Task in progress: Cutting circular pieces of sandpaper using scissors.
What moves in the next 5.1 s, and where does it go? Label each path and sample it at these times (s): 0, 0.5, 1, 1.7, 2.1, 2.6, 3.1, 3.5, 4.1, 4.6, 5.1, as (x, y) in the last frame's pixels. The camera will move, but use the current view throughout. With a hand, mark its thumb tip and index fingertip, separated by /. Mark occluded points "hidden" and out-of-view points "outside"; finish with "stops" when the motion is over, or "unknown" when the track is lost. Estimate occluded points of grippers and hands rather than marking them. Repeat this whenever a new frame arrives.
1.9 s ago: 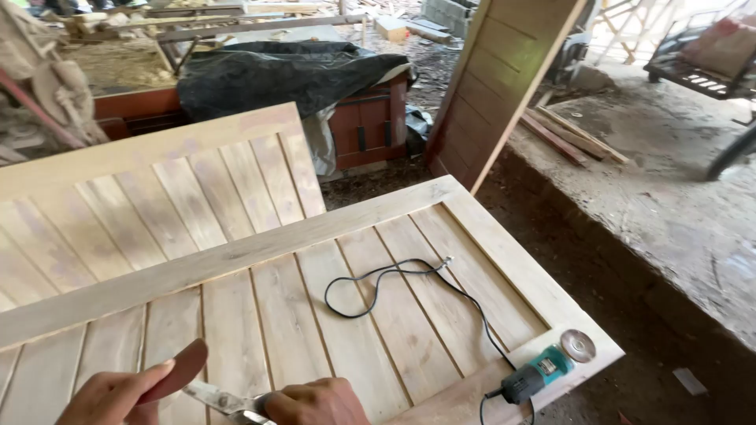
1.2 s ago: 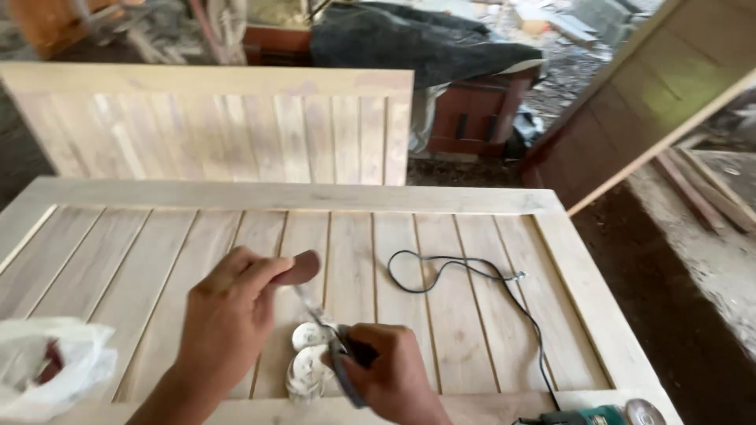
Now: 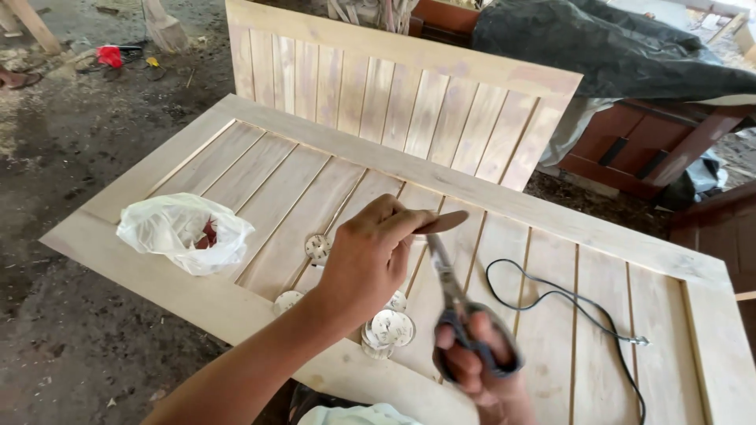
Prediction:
black-handled scissors: (454, 295) (421, 307) (416, 342) (411, 310) (411, 318) (411, 322) (404, 307) (411, 306) (403, 313) (417, 321) (416, 324)
P100 sandpaper disc: (442, 222) (416, 238) (378, 216) (389, 237) (388, 244) (374, 236) (373, 237) (389, 241) (396, 236) (396, 247) (399, 252)
left hand: (408, 232)/(427, 216) (377, 258)/(386, 252) (357, 206)/(376, 211) (381, 235)/(374, 231) (381, 240)/(375, 223) (362, 232)/(353, 228) (366, 238)/(367, 235) (377, 244)/(369, 261) (382, 240)/(382, 254) (382, 231)/(363, 251) (381, 236)/(380, 256)
right hand: (485, 314)/(451, 340) (437, 330)/(422, 353) (422, 359)/(417, 344) (403, 320)/(408, 345) (395, 330)/(412, 355) (401, 341)/(412, 353) (423, 319)/(395, 351) (420, 311)/(400, 351) (387, 322)/(398, 345) (404, 338)/(416, 349) (397, 343)/(424, 350)

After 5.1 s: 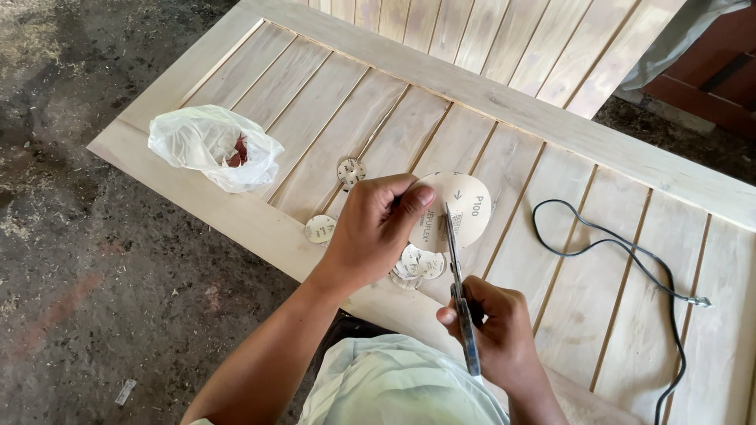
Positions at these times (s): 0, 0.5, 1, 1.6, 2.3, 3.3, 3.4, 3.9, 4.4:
P100 sandpaper disc: (450, 211) (452, 212) (439, 190) (444, 194) (450, 209) (449, 210) (451, 211) (445, 222) (449, 219)
left hand: (430, 191)/(426, 213) (430, 191)/(413, 224) (418, 188)/(408, 204) (440, 202)/(429, 198) (438, 199)/(432, 224) (433, 191)/(408, 226) (430, 190)/(412, 226) (426, 195)/(404, 218) (432, 192)/(412, 216)
right hand: (436, 309)/(465, 318) (436, 309)/(460, 316) (461, 326)/(462, 321) (488, 306)/(447, 324) (442, 300)/(455, 323) (433, 304)/(453, 326) (436, 307)/(447, 326) (442, 319)/(461, 324) (446, 314)/(461, 326)

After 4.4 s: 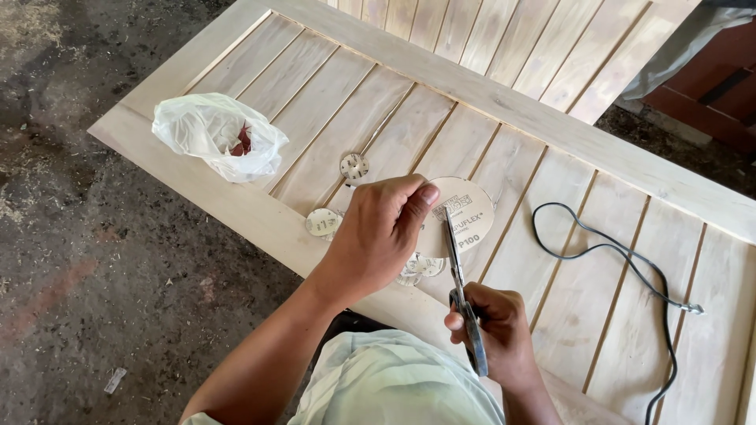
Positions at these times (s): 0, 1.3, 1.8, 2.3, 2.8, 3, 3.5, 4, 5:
black-handled scissors: (462, 295) (469, 303) (474, 311) (480, 297) (469, 306) (470, 306) (470, 304) (485, 295) (466, 308)
P100 sandpaper disc: (452, 216) (439, 226) (433, 233) (457, 220) (438, 224) (445, 224) (447, 227) (465, 220) (436, 239)
left hand: (437, 188)/(415, 212) (432, 205)/(417, 206) (432, 207)/(422, 212) (445, 228)/(442, 236) (433, 200)/(420, 219) (435, 201)/(425, 221) (438, 201)/(419, 220) (444, 212)/(433, 223) (435, 199)/(418, 206)
right hand: (444, 311)/(458, 323) (457, 326)/(467, 335) (456, 336)/(474, 341) (486, 336)/(463, 332) (448, 325)/(471, 331) (450, 327)/(465, 334) (452, 329)/(465, 332) (492, 333)/(465, 327) (452, 330)/(463, 333)

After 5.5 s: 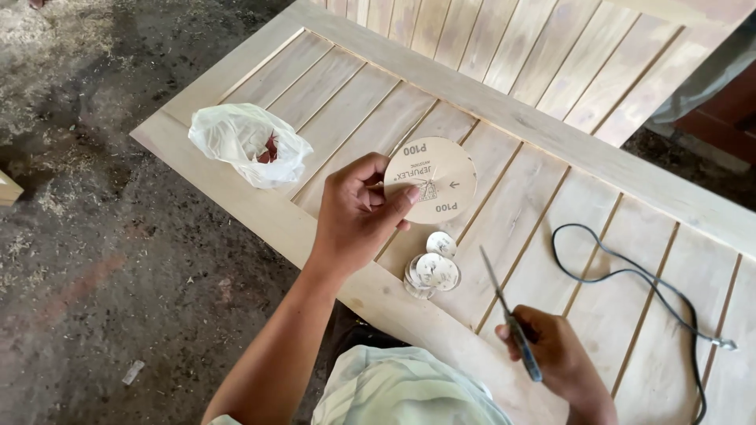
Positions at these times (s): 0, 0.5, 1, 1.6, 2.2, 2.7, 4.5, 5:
black-handled scissors: (510, 319) (557, 335) (580, 355) (536, 334) (488, 271) (522, 272) hidden hidden
P100 sandpaper disc: (430, 181) (452, 270) (458, 269) stops
P180 sandpaper disc: (339, 233) (339, 233) (339, 233) (352, 236) (395, 216) (466, 194) hidden hidden
left hand: (416, 189)/(411, 183) (410, 260)/(390, 251) (349, 246)/(317, 235) (366, 252)/(338, 224) (395, 222)/(386, 201) (457, 205)/(457, 199) unknown
right hand: (497, 324)/(512, 344) (545, 343)/(549, 359) (566, 362)/(584, 382) (532, 355)/(560, 359) (479, 270)/(490, 277) (521, 302)/(540, 304) (526, 282)/(521, 290) (510, 281)/(508, 278)

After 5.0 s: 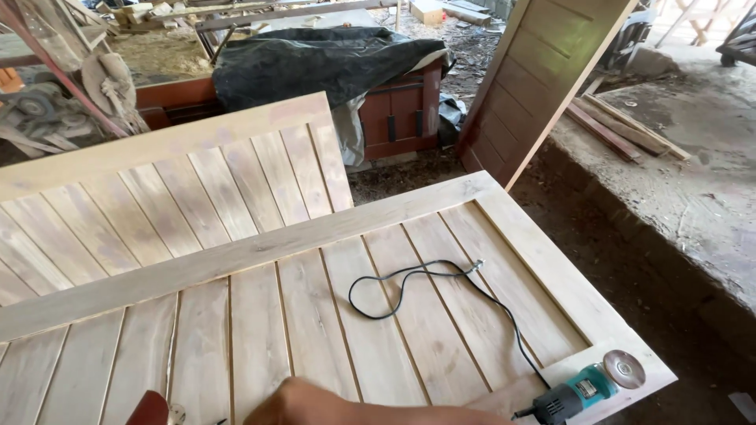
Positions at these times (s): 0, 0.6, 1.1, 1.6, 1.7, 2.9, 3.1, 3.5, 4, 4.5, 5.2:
black-handled scissors: hidden (267, 407) (236, 412) outside outside outside outside outside outside outside outside
P180 sandpaper disc: hidden (205, 382) (147, 399) (137, 408) outside outside outside outside outside outside (130, 408)
right hand: outside outside/(284, 411) outside outside/(243, 415) outside/(267, 424) outside outside outside outside outside outside

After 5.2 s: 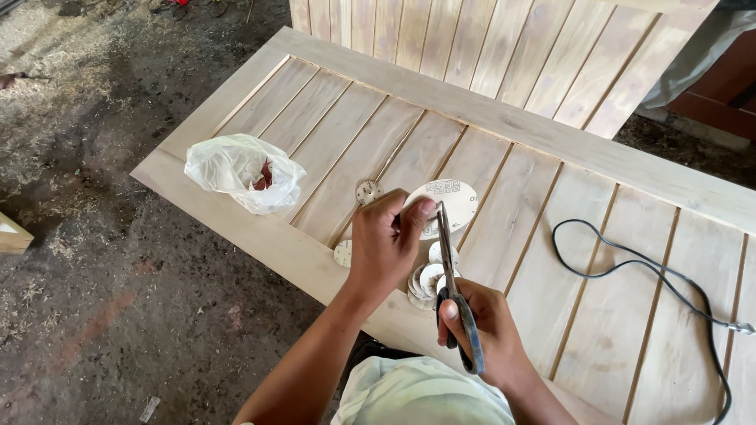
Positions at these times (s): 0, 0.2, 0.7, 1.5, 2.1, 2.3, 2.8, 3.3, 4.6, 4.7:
black-handled scissors: (451, 286) (450, 286) (448, 285) (461, 295) (462, 299) (461, 299) (469, 305) (466, 289) (462, 295) (463, 296)
P180 sandpaper disc: (439, 209) (438, 209) (440, 210) (438, 218) (441, 222) (443, 223) (414, 197) (442, 217) (449, 222) (449, 223)
left hand: (429, 198)/(405, 228) (429, 200)/(401, 226) (428, 199)/(404, 228) (422, 201)/(420, 213) (426, 206)/(424, 211) (427, 206)/(428, 211) (419, 208)/(408, 184) (428, 211)/(419, 229) (429, 204)/(414, 233) (429, 205)/(413, 232)
right hand: (438, 300)/(443, 319) (438, 302)/(442, 320) (432, 301)/(443, 318) (465, 317)/(455, 327) (441, 315)/(473, 332) (440, 316)/(470, 331) (477, 336)/(461, 337) (476, 303)/(459, 333) (456, 322)/(458, 325) (446, 322)/(459, 326)

